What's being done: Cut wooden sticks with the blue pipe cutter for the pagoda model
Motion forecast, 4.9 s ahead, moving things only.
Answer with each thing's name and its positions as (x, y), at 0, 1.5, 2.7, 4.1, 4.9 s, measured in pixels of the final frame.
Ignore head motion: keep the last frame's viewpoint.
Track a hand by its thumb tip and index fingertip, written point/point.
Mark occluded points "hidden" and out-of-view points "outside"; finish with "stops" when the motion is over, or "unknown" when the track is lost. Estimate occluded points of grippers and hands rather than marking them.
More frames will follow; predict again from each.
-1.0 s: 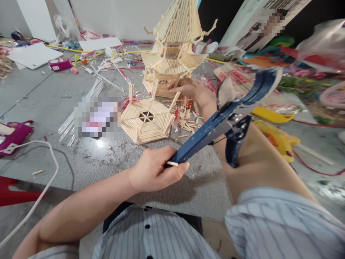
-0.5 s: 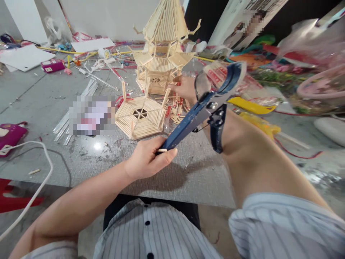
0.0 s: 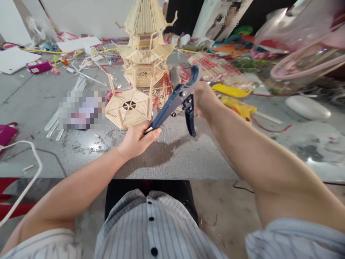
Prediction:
blue pipe cutter: (182, 97) (181, 95) (183, 97) (192, 92) (196, 76)
left hand: (160, 130)/(150, 138) (167, 133)/(162, 132) (158, 132)/(152, 127) (166, 134)/(158, 138) (138, 106)/(143, 116)

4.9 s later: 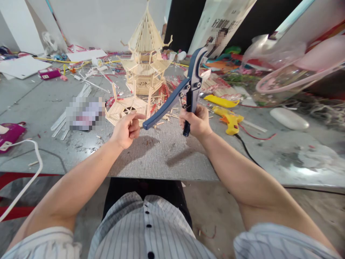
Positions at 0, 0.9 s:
blue pipe cutter: (188, 88) (163, 91)
left hand: (138, 111)/(142, 120) (152, 123)/(144, 137)
right hand: (179, 111)/(184, 119) (199, 74)/(178, 103)

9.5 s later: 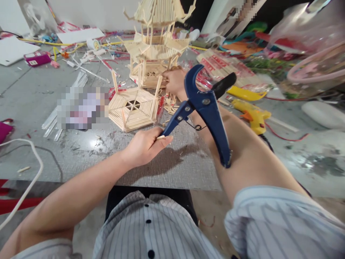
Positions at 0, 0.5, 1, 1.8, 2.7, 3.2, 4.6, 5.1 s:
blue pipe cutter: (203, 105) (198, 102) (200, 117) (196, 105) (184, 119) (183, 117) (187, 110) (197, 111)
short wooden stick: (161, 137) (159, 134) (161, 137) (154, 132) (158, 152) (158, 150) (155, 141) (163, 145)
left hand: (171, 137)/(157, 145) (172, 134)/(159, 144) (174, 139)/(156, 149) (168, 133)/(157, 145) (171, 155)/(152, 159) (172, 153)/(153, 156) (168, 144)/(153, 148) (176, 149)/(167, 145)

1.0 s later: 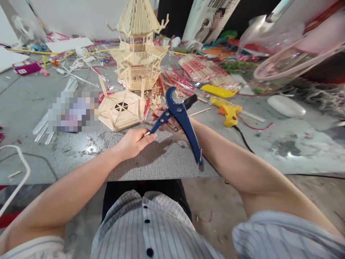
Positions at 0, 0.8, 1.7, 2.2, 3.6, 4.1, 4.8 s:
blue pipe cutter: (177, 114) (172, 103) (165, 116) (164, 115) (166, 109) (172, 108) (159, 110)
short wooden stick: (147, 134) (140, 130) (146, 147) (146, 146) (143, 138) (148, 140) (143, 137)
left hand: (158, 134)/(144, 145) (151, 129)/(144, 141) (157, 149)/(141, 155) (157, 147)/(142, 152) (154, 139)/(142, 145) (159, 142)/(153, 140) (155, 137)/(147, 143)
right hand: (152, 115)/(161, 116) (187, 112)/(151, 113) (174, 131)/(149, 127) (170, 123)/(147, 125) (172, 113)/(150, 120) (169, 99)/(158, 110) (149, 129)/(150, 101)

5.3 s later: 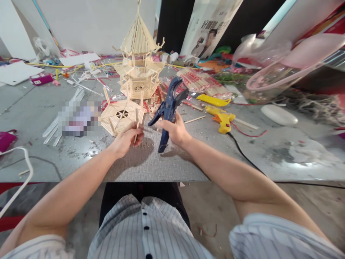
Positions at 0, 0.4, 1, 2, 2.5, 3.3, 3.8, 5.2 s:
blue pipe cutter: (169, 109) (173, 104) (174, 97) (160, 121) (158, 121) (157, 122) (157, 123) (164, 121)
short wooden stick: (136, 132) (129, 121) (138, 117) (154, 122) (153, 122) (152, 122) (152, 122) (154, 123)
left hand: (142, 132)/(141, 130) (134, 120)/(134, 121) (141, 122)/(142, 125) (150, 124)/(146, 132) (152, 126)/(154, 126) (150, 125)/(145, 132) (150, 125)/(147, 131) (152, 128)/(149, 136)
right hand: (156, 122)/(159, 114) (161, 117)/(165, 109) (161, 111)/(166, 110) (163, 131)/(157, 114) (164, 132)/(157, 115) (162, 132)/(158, 119) (162, 133)/(162, 123) (169, 132)/(157, 113)

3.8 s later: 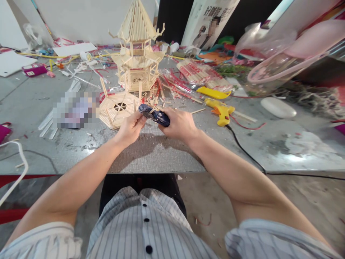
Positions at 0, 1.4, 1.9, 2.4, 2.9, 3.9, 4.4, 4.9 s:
blue pipe cutter: (155, 115) (162, 113) (170, 105) (168, 107) (167, 107) (162, 111) stops
short wooden stick: (149, 114) (152, 115) (149, 127) (134, 111) (116, 92) hidden hidden hidden
left hand: (148, 117)/(145, 124) (149, 120)/(146, 128) (138, 133)/(141, 130) (125, 125)/(126, 129) (116, 99)/(114, 102) (128, 117)/(129, 118) stops
right hand: (160, 125)/(160, 115) (167, 125)/(155, 105) (169, 116)/(165, 96) (166, 118)/(162, 98) (167, 119)/(162, 100) (165, 122)/(159, 102) stops

